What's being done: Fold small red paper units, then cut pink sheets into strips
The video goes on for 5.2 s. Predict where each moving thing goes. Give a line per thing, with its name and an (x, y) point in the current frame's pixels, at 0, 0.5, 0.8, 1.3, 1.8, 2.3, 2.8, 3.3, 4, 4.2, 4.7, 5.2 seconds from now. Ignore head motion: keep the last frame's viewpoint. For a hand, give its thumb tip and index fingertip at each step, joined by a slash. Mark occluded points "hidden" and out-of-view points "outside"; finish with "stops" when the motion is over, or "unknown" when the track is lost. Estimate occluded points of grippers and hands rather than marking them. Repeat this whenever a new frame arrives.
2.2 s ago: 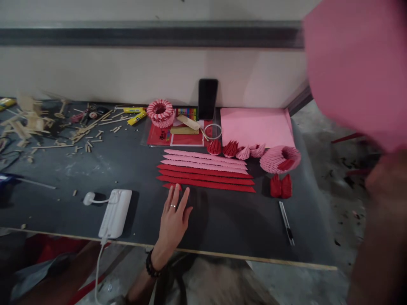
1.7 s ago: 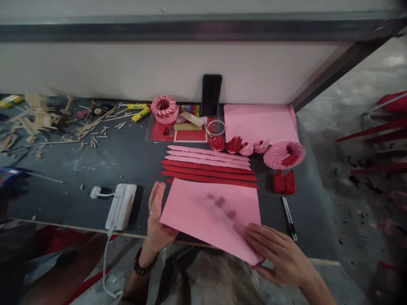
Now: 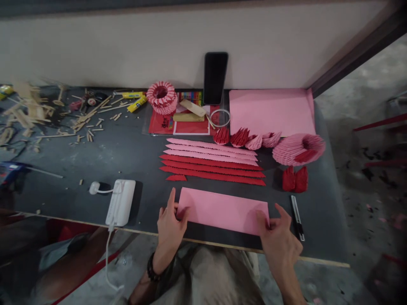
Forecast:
left hand: (185, 207)/(174, 190) (186, 205)/(177, 191) (186, 206)/(182, 193) (193, 213)/(210, 201) (205, 229)/(212, 211) (217, 241)/(227, 222) (214, 240)/(226, 222) (205, 239)/(218, 225) (172, 224)/(185, 216) (171, 222)/(185, 216) (166, 222)/(177, 211) (186, 210)/(186, 192)
right hand: (260, 213)/(279, 206) (264, 214)/(273, 203) (265, 216)/(276, 203) (261, 212)/(277, 206) (263, 213)/(277, 207) (265, 218)/(282, 210) (242, 246)/(234, 231) (264, 243)/(258, 231) (207, 244)/(201, 228) (251, 240)/(243, 225) (269, 242)/(259, 231) (258, 217)/(263, 201)

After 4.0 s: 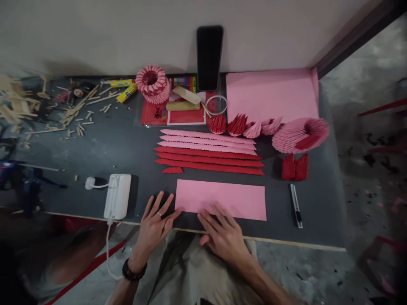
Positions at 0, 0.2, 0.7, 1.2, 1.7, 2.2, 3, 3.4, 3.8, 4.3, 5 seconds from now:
pink paper sheet: (220, 199) (220, 200) (219, 200) (220, 199) (220, 216) (224, 200) (220, 195) (219, 198) stops
left hand: (170, 216)/(183, 208) (169, 214)/(182, 208) (164, 215)/(174, 204) (183, 202)/(182, 185) (184, 216)/(176, 187) (165, 215)/(178, 214) (181, 198)/(176, 204) (181, 197)/(176, 201) (180, 195)/(175, 200) (176, 201)/(183, 193) (205, 216)/(214, 199)
right hand: (205, 234)/(198, 219) (248, 229)/(240, 215) (266, 230)/(257, 220) (256, 207)/(261, 191) (260, 229)/(271, 199) (280, 219)/(263, 211) (262, 206)/(264, 211) (264, 203)/(265, 210) (265, 203)/(267, 213) (271, 207)/(268, 207) (264, 203)/(266, 212)

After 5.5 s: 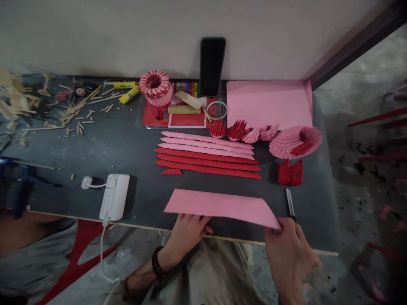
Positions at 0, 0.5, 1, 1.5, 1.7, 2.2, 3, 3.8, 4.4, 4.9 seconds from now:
pink paper sheet: (219, 205) (220, 192) (219, 192) (220, 193) (221, 190) (218, 193) (220, 203) (215, 213) (216, 212) (216, 204)
right hand: (273, 221)/(270, 221) (225, 224)/(216, 208) (245, 230)/(242, 212) (228, 223)/(224, 209) (251, 224)/(249, 211) (240, 228)/(238, 213) (247, 228)/(239, 215) (252, 235)/(232, 226) (247, 232)/(236, 224) (242, 216)/(241, 215)

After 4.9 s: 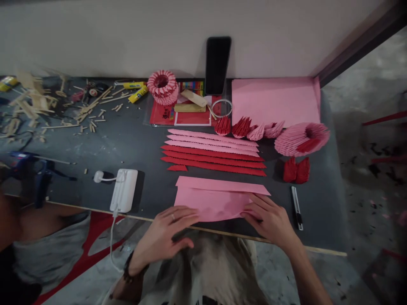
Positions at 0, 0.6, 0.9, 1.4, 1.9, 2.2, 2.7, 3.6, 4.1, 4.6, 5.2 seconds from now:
left hand: (190, 232)/(198, 214) (186, 199)/(187, 193) (185, 199)/(184, 192) (184, 198)/(185, 193) (187, 205)/(199, 197) (194, 212)/(206, 202) (216, 226)/(221, 206) (215, 225)/(222, 207) (177, 219)/(187, 204) (177, 218)/(184, 203) (200, 197)/(204, 180)
right hand: (245, 212)/(244, 211) (249, 203)/(252, 207) (247, 199)/(251, 203) (246, 200)/(251, 203) (245, 199)/(252, 202) (247, 198)/(251, 202) (247, 198)/(251, 201) (253, 230)/(248, 217) (255, 226)/(252, 213) (256, 223)/(261, 211) (298, 218)/(305, 211)

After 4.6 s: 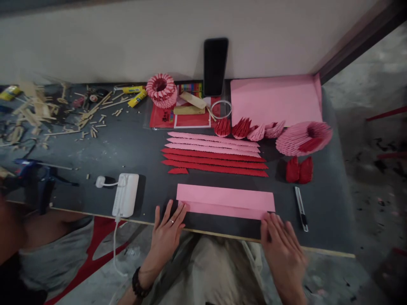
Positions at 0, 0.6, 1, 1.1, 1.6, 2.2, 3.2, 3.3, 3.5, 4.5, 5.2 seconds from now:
pink paper sheet: (226, 202) (217, 202) (226, 195) (194, 186) (189, 206) (187, 205) (187, 204) (188, 204) (188, 204) (188, 206) (214, 212)
silver and black utility knife: (301, 208) (301, 208) (310, 224) (299, 224) (245, 224) (243, 224) (255, 210) (255, 210) (251, 208) (233, 197) (256, 206)
left hand: (179, 221)/(186, 206) (202, 200)/(205, 183) (204, 198)/(205, 199) (196, 201)/(191, 196) (189, 217)/(194, 202) (196, 214)/(208, 195) (220, 226)/(232, 212) (219, 226)/(232, 212) (220, 226)/(232, 211) (216, 220)/(215, 199) (233, 227)/(233, 207)
right hand: (260, 225)/(264, 213) (303, 220)/(310, 212) (313, 234)/(319, 223) (299, 227)/(302, 223) (257, 225)/(253, 224) (253, 225)/(245, 218) (262, 213)/(256, 206) (261, 213)/(255, 206) (259, 210)/(252, 205) (241, 197)/(233, 194) (265, 209)/(256, 203)

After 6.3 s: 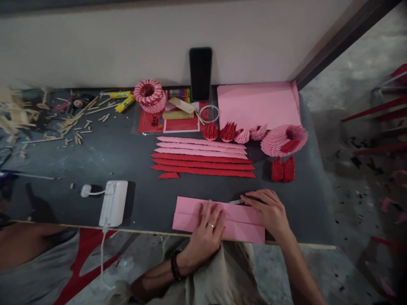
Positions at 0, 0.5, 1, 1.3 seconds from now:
silver and black utility knife: (240, 202) (236, 199) (217, 195) (204, 194)
right hand: (251, 201)/(242, 199) (244, 196)/(236, 194) (226, 194)/(218, 191) (212, 197)/(204, 190)

